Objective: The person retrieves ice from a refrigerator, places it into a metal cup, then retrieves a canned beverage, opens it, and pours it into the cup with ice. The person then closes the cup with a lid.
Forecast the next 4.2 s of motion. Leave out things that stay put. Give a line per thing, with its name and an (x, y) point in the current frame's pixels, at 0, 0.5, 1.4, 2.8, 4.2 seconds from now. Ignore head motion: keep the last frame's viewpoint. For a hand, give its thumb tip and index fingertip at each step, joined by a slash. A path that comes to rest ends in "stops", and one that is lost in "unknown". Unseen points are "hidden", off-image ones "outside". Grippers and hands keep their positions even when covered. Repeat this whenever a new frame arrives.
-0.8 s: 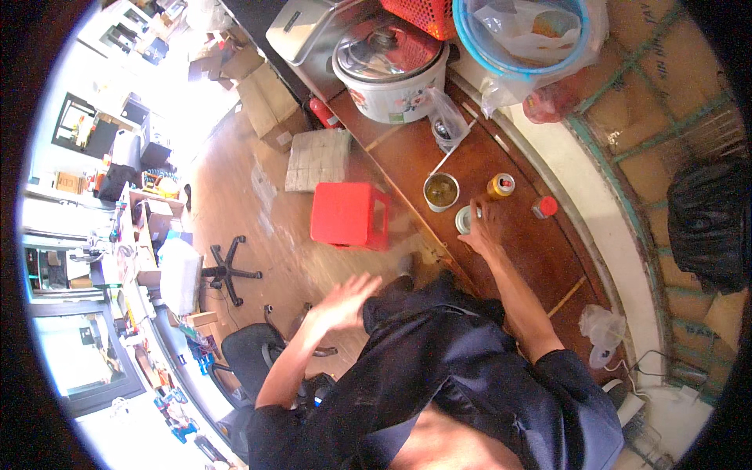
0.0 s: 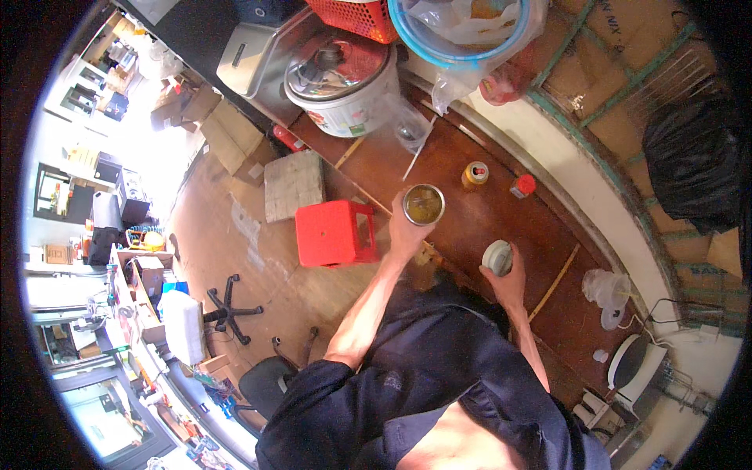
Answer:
pale green metal cup: (422, 207) (440, 221) (460, 262) (480, 298) (502, 284)
round pale green cup lid: (497, 257) (499, 246) (491, 267) (488, 302) (516, 291)
left hand: (435, 218)/(406, 188) (457, 242)/(417, 195) (468, 287)/(455, 234) (471, 321)/(490, 272) (495, 319)/(525, 274)
right hand: (483, 269)/(511, 243) (486, 258)/(514, 231) (494, 302)/(495, 233) (505, 324)/(490, 281) (533, 313)/(501, 303)

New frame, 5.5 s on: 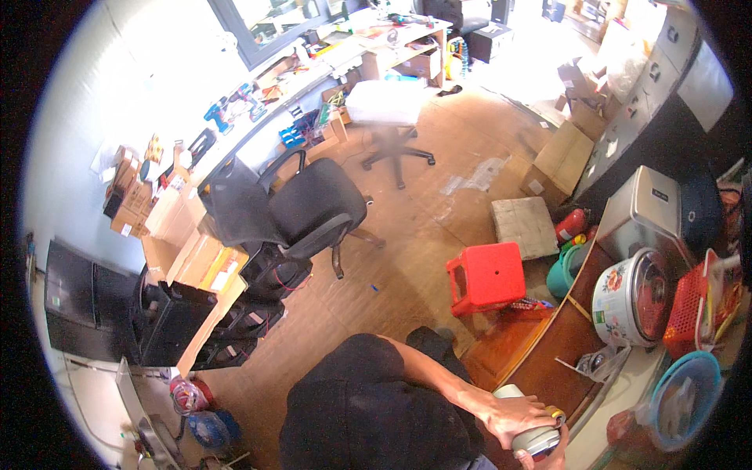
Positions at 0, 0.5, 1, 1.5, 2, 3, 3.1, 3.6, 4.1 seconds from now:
pale green metal cup: (522, 418) (499, 433) (517, 427) (521, 449) (527, 436) (540, 402) stops
round pale green cup lid: (537, 441) (517, 447) (534, 448) (551, 465) (541, 457) (549, 408) stops
yellow beverage can: (555, 415) (555, 415) (555, 415) (555, 415) (555, 415) (555, 415) (555, 415) (554, 409) (540, 439)
left hand: (507, 444)/(554, 422) (487, 449)/(527, 441) (485, 453)/(532, 435) (478, 446)/(528, 432) (496, 427)/(525, 422) (517, 403)/(545, 386) (515, 401)/(542, 385) (444, 342)/(450, 319) (406, 362)/(406, 342)
right hand: (522, 449)/(563, 416) (511, 462)/(511, 438) (505, 452)/(530, 446) (488, 456)/(538, 438) (496, 422)/(526, 438) (458, 441)/(466, 458) (482, 438)/(492, 453) (541, 404)/(563, 411) (536, 429)/(548, 433)

